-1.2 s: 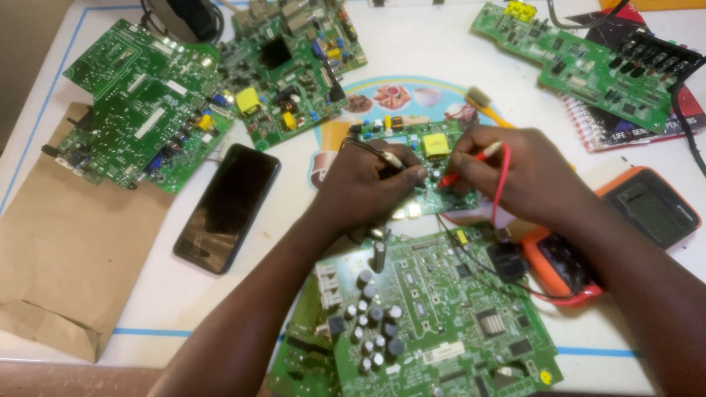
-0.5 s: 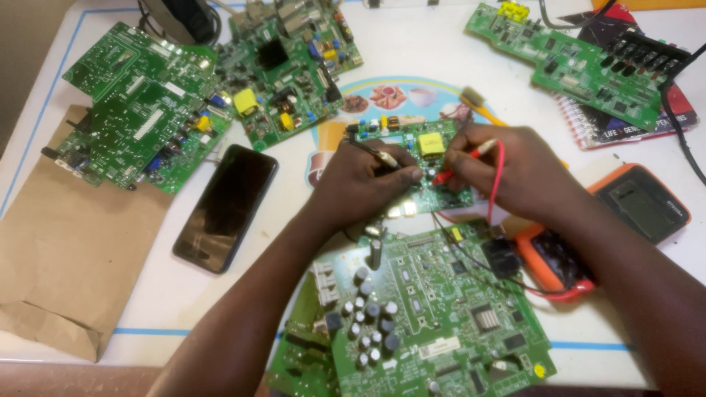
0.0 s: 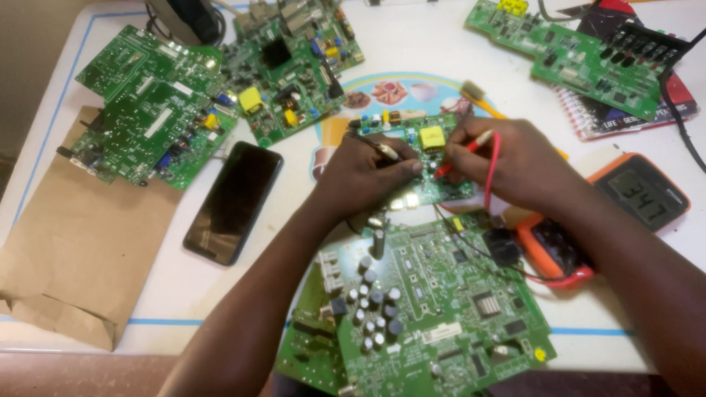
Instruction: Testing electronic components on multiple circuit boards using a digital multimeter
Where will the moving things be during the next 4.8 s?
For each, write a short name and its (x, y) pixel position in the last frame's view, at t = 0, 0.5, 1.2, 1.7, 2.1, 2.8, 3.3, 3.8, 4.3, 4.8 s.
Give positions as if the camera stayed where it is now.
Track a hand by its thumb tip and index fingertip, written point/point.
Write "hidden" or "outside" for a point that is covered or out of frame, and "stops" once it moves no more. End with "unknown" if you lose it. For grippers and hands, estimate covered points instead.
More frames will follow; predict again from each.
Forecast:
red multimeter probe: (464, 153) (470, 174) (475, 177) (475, 180) (475, 179) (475, 178) (475, 180) (478, 179) (474, 184) (472, 184)
right hand: (445, 156)/(450, 161) (446, 181)/(450, 178) (445, 181)/(450, 183) (448, 182)/(452, 180) (449, 178)/(453, 176) (447, 182)/(449, 182) (453, 177)/(449, 186) (454, 176)/(454, 187) (455, 184)/(447, 190) (452, 188)/(446, 191)

